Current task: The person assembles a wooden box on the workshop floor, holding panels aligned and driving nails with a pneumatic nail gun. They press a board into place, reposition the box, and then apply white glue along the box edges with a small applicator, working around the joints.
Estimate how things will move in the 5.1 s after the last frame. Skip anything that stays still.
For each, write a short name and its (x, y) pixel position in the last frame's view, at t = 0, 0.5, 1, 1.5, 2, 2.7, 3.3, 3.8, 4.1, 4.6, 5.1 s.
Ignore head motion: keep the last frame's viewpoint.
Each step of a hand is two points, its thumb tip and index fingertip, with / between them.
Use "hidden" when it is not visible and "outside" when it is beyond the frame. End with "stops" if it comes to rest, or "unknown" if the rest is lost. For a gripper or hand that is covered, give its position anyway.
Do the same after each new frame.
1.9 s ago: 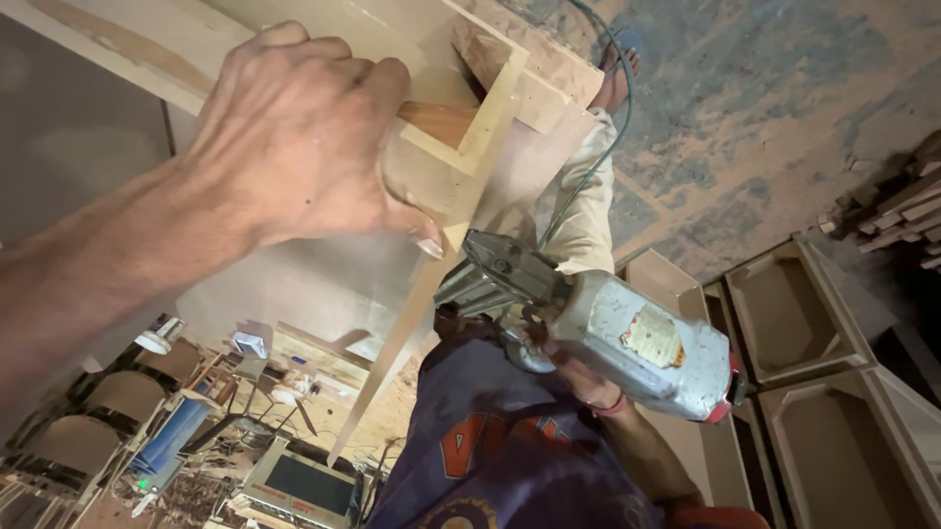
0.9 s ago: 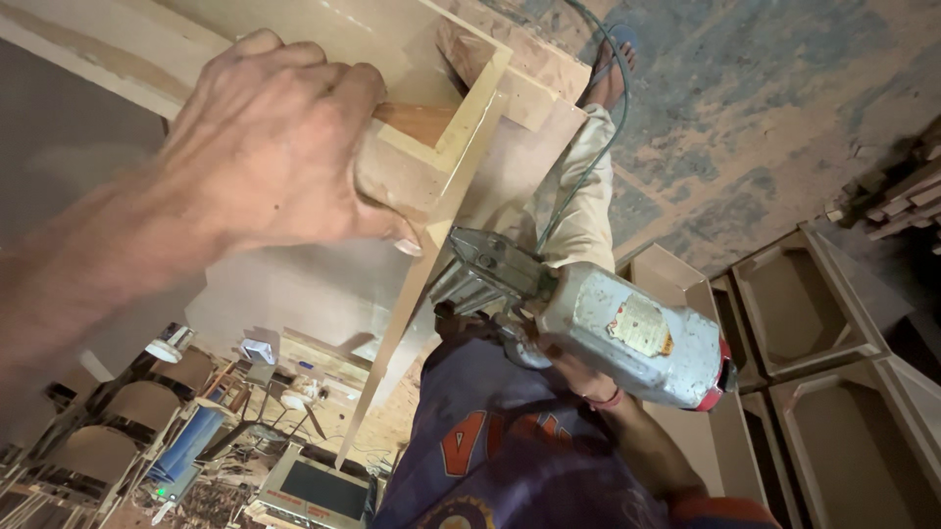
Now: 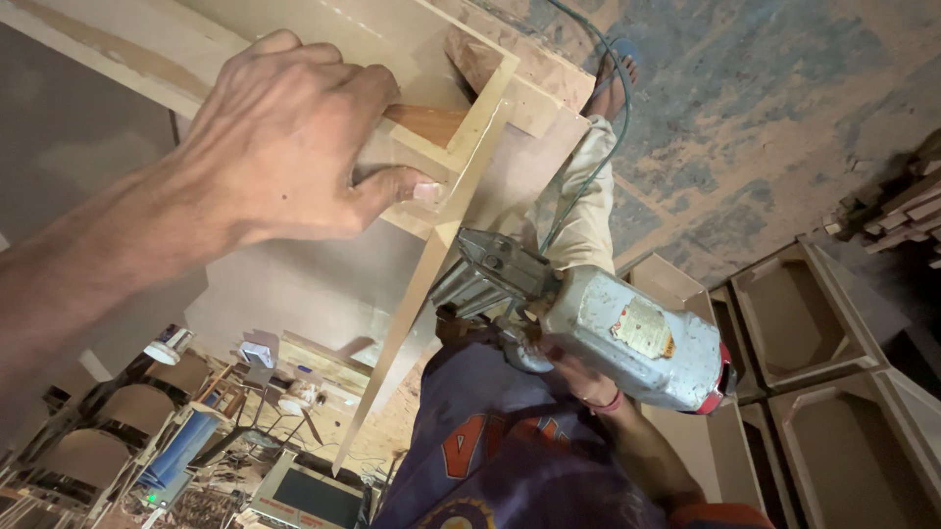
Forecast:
pneumatic nail gun: (588, 316) (577, 317) (570, 311) (565, 312) (561, 313) (556, 312) (551, 310) (559, 287) (596, 255) (580, 221) (557, 201)
left hand: (408, 187)/(352, 127) (395, 195)/(331, 130) (382, 237)/(324, 102) (369, 235)/(310, 100) (349, 231)/(282, 89) (315, 192)/(274, 98) (310, 192)/(272, 95) (312, 140)/(287, 95) (313, 68)/(283, 90) (406, 163)/(344, 136) (408, 162)/(387, 114)
right hand: (552, 354)/(551, 339) (544, 352)/(546, 337) (539, 348)/(535, 337) (530, 347)/(528, 333) (524, 351)/(522, 335) (516, 348)/(515, 329) (519, 345)/(515, 338) (532, 334)/(526, 324) (561, 300)/(566, 278) (552, 261)/(552, 249) (528, 240)/(525, 251)

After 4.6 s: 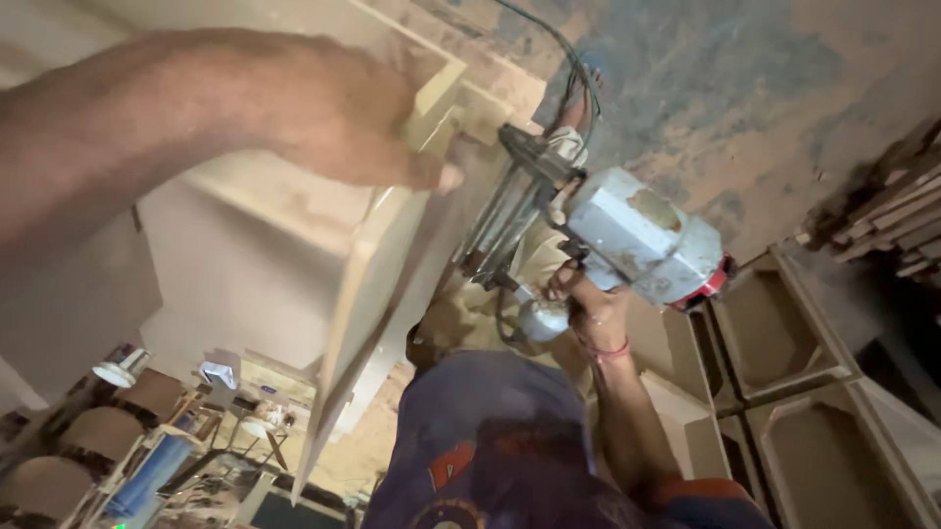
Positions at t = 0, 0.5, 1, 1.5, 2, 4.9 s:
pneumatic nail gun: (595, 232) (568, 213) (554, 217) (544, 224) (540, 222) (665, 219)
left hand: (441, 173)/(373, 146) (433, 173)/(411, 125) (423, 156)/(415, 139) (403, 149)/(403, 119) (407, 166)/(394, 125) outside
right hand: (568, 273)/(567, 261) (541, 252)/(537, 263) (534, 256)/(529, 253) (521, 264)/(517, 262) (522, 263)/(514, 253) (624, 282)/(633, 276)

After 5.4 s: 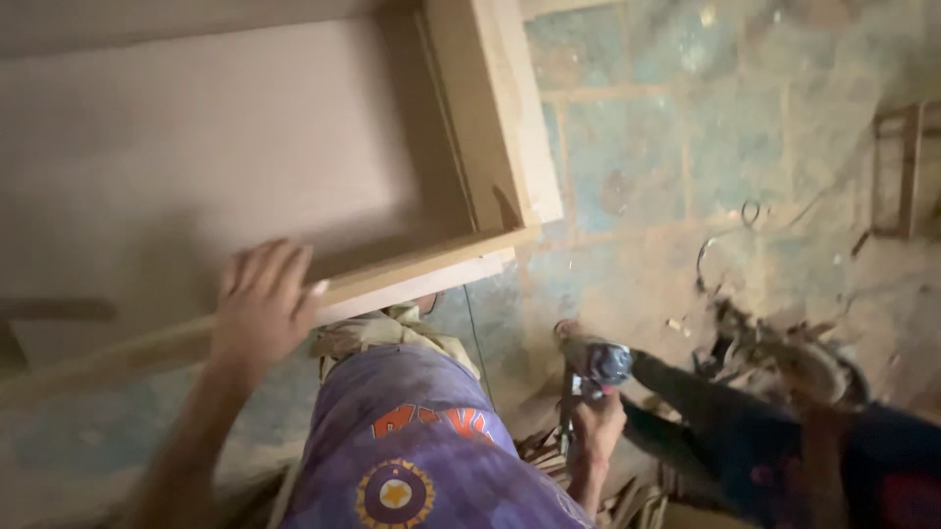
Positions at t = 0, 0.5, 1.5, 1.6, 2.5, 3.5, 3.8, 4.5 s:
pneumatic nail gun: (595, 373) (566, 306) outside outside outside outside outside outside
left hand: (322, 284)/(306, 245) (33, 413)/outside (25, 404)/outside (16, 393)/outside (173, 454)/(137, 502) (564, 177)/(555, 181) (538, 107)/(530, 110) outside
right hand: (580, 393)/(596, 383) (578, 326)/(577, 313) (644, 8)/(681, 1) outside outside outside outside outside

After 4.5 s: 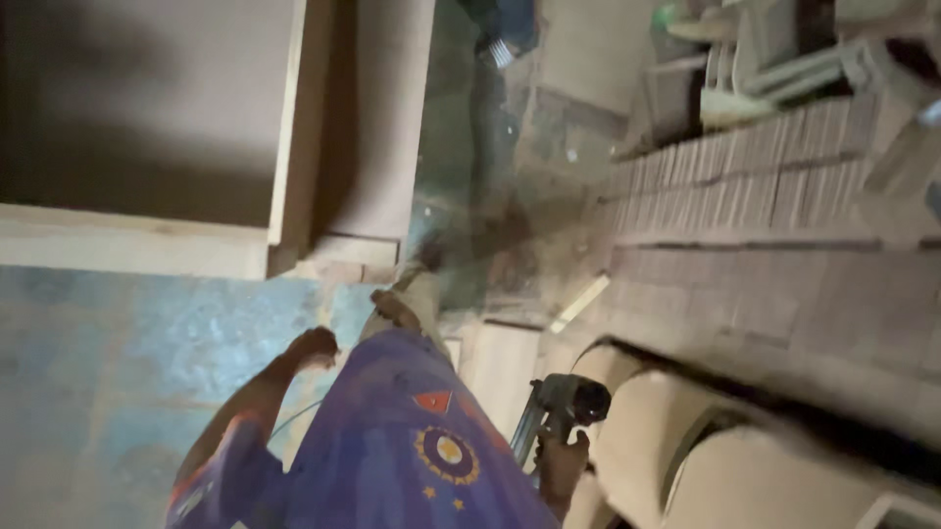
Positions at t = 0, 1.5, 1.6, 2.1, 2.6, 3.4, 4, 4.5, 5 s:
pneumatic nail gun: (560, 416) outside outside outside outside stops
left hand: (340, 358)/(334, 352) (476, 142)/(482, 150) (476, 121)/(482, 129) (469, 108)/(478, 117) (423, 133)/(424, 142) (419, 120)/(425, 138) outside outside outside
right hand: (541, 429)/(576, 424) outside outside outside outside outside outside outside outside

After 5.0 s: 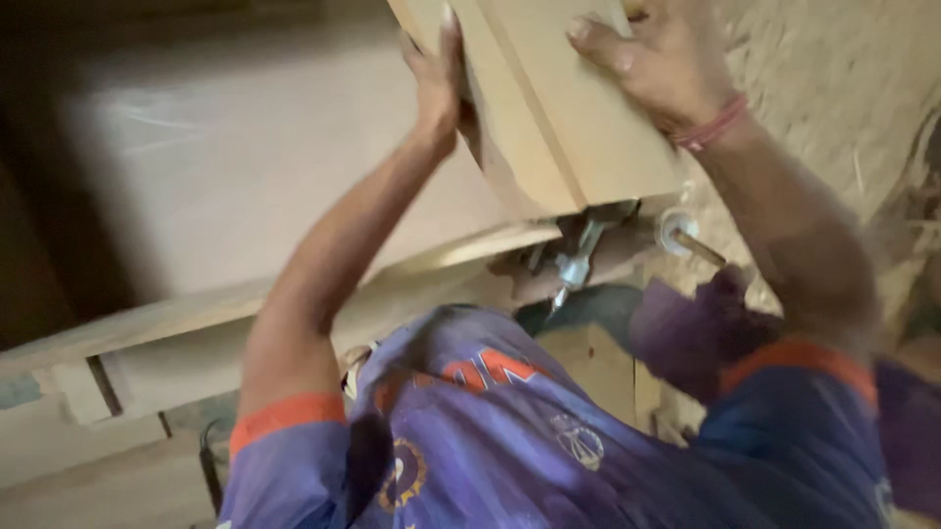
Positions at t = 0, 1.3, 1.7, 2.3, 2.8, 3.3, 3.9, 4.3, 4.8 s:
short MDF boards: (547, 88) (451, 211) (440, 194) (423, 190) (407, 202) (424, 222) (421, 200) stops
left hand: (449, 30)/(401, 33) (402, 154)/(431, 168) (401, 132)/(404, 122) (399, 150)/(388, 121) (441, 225)/(401, 173) (448, 238)/(413, 203) (461, 262)/(466, 240) (468, 264)/(472, 250) (470, 271)/(473, 257)
right hand: (569, 27)/(577, 8) (435, 160)/(446, 157) (428, 167)/(444, 165) (417, 182)/(433, 172) (538, 222)/(540, 200) (492, 274)/(485, 255) (490, 274)/(487, 253) (486, 257)/(484, 237) (489, 272)/(489, 252)

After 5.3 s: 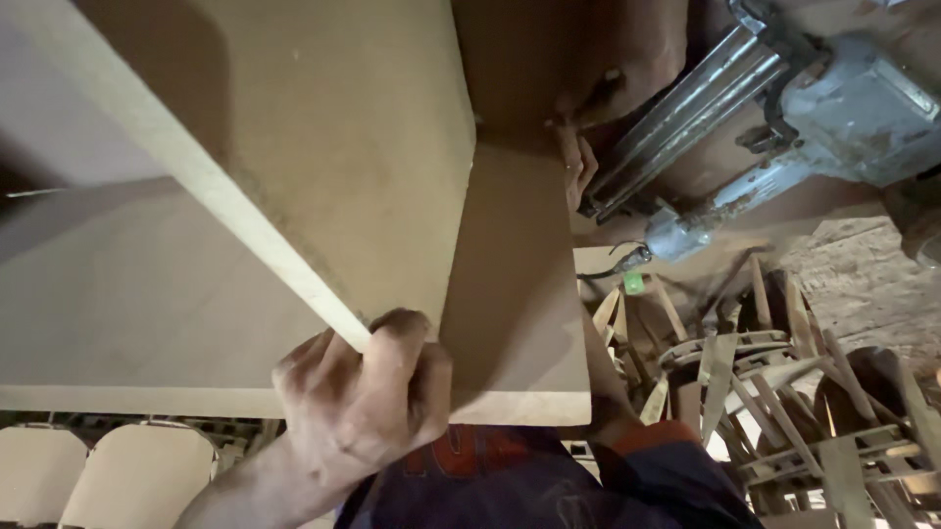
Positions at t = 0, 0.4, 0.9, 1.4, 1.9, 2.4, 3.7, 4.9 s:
short MDF boards: (309, 140) (292, 133) (289, 150) (282, 145) (273, 134) (261, 118) (319, 152) (350, 153)
left hand: (409, 334)/(410, 333) (396, 330)/(403, 329) (400, 330)/(402, 326) (405, 331)/(403, 331) (408, 335)/(403, 330) (396, 328)/(394, 326) (446, 459)/(406, 303) (409, 344)/(415, 314)
right hand: (535, 159)/(552, 111) (529, 144)/(546, 95) (516, 134)/(533, 84) (513, 126)/(533, 74) (511, 111)/(533, 56) (498, 122)/(521, 68) (498, 132)/(526, 76) (506, 148)/(538, 96)

